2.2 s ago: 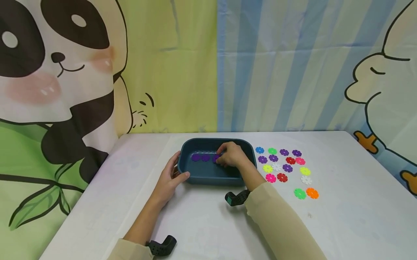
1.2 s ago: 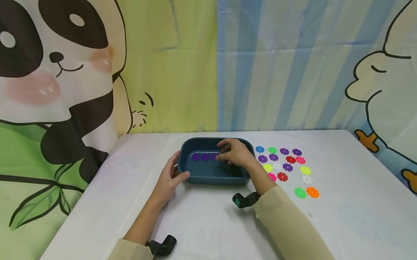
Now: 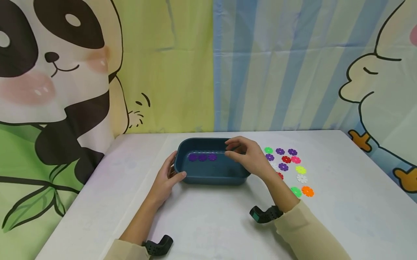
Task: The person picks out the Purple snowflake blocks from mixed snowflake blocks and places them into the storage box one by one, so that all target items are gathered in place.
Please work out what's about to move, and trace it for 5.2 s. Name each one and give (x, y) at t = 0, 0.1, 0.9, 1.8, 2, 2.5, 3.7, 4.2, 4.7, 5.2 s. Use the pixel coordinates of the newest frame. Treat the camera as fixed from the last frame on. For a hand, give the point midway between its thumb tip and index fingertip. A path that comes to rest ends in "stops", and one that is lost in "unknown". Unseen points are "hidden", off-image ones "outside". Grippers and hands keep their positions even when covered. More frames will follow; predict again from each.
right hand: (224, 149) (225, 150) (242, 152) (257, 155) (259, 156) (265, 156) (274, 156) (277, 157) (280, 162) (282, 166)

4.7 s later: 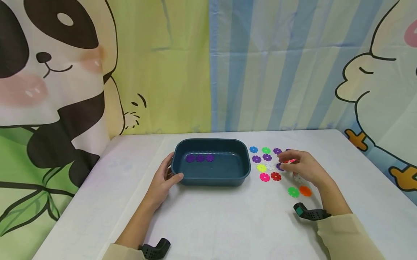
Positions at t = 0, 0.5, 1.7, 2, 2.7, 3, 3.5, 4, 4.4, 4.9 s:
purple snowflake block: (281, 166) (281, 166) (281, 168) (281, 168) (279, 167) (280, 166) (282, 156) (284, 148) (282, 146) (276, 143)
right hand: (277, 162) (279, 166) (280, 170) (281, 171) (278, 169) (279, 167) (281, 157) (284, 147) (282, 144) (277, 142)

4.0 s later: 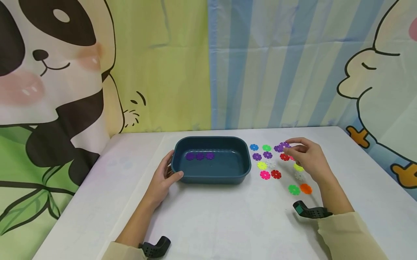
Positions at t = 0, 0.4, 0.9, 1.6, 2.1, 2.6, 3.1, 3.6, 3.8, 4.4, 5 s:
purple snowflake block: (285, 146) (283, 144) (276, 141) (260, 141) (251, 140) (242, 140) (236, 142) (226, 144) (222, 145) (219, 150) (220, 155)
right hand: (284, 145) (283, 142) (277, 140) (262, 140) (251, 139) (243, 139) (235, 141) (226, 142) (221, 144) (218, 150) (218, 154)

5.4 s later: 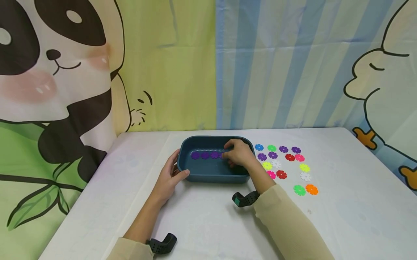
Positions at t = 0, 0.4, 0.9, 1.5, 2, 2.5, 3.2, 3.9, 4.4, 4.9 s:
right hand: (222, 152) (223, 147) (233, 141) (241, 143) (249, 141) (265, 133) (275, 134) (276, 143) (275, 149) (274, 153)

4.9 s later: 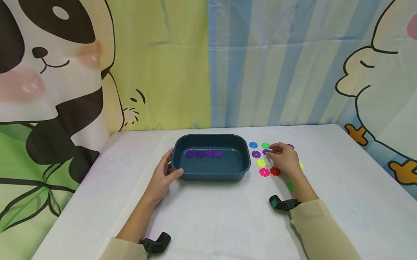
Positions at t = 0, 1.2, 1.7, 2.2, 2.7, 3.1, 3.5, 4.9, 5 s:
purple snowflake block: (267, 152) (266, 152) (266, 151) (265, 151) (266, 151) (266, 151) (267, 149) (264, 139) (263, 138)
right hand: (268, 151) (267, 152) (266, 152) (266, 151) (267, 151) (267, 149) (268, 148) (266, 137) (265, 136)

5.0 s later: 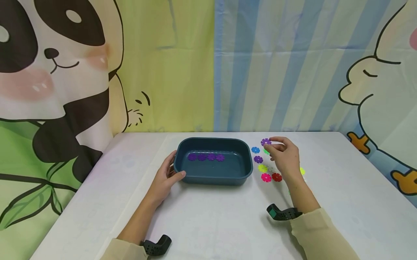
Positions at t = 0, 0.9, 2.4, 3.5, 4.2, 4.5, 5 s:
purple snowflake block: (266, 142) (252, 137) (224, 144) (208, 154) (197, 156) (194, 158) (192, 163)
right hand: (267, 141) (253, 136) (224, 143) (206, 153) (195, 156) (192, 159) (190, 164)

